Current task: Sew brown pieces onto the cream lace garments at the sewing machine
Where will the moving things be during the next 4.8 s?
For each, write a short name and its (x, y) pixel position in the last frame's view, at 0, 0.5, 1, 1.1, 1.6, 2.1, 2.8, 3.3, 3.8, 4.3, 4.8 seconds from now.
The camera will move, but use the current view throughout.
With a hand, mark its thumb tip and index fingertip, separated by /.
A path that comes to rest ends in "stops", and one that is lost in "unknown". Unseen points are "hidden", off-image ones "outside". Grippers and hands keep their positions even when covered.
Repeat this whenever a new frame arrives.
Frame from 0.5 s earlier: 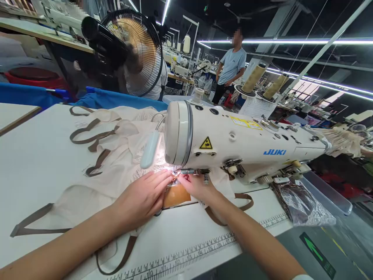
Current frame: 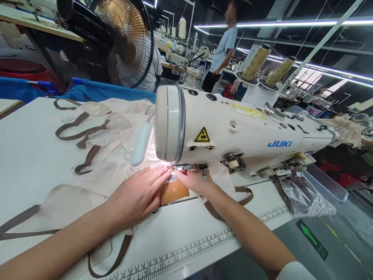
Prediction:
right hand: (180, 170)/(184, 176) (178, 168)/(177, 171) stops

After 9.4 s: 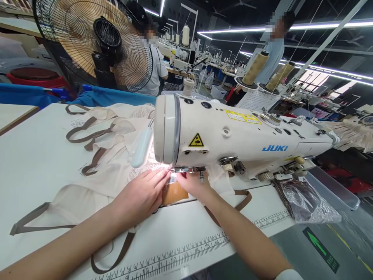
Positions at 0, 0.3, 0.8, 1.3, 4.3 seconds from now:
cream lace bra with brown straps: (125, 177) (125, 176) (125, 176) (126, 177) (123, 153)
right hand: (181, 171)/(177, 172) (181, 171)/(177, 169) (181, 172)/(178, 171) (179, 174)/(179, 177) (186, 201)/(195, 203)

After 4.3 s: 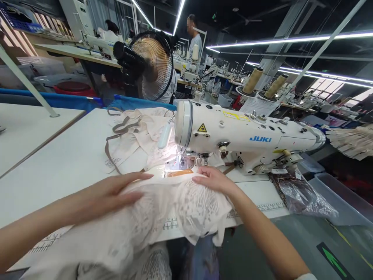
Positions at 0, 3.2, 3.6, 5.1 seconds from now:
cream lace bra with brown straps: (160, 208) hidden (186, 174) (170, 164)
small brown ribbon bow: hidden (261, 196) (266, 195) (180, 168)
right hand: (193, 180)/(200, 182) (264, 198)/(262, 197) (267, 195)/(265, 198) (184, 170)/(188, 172)

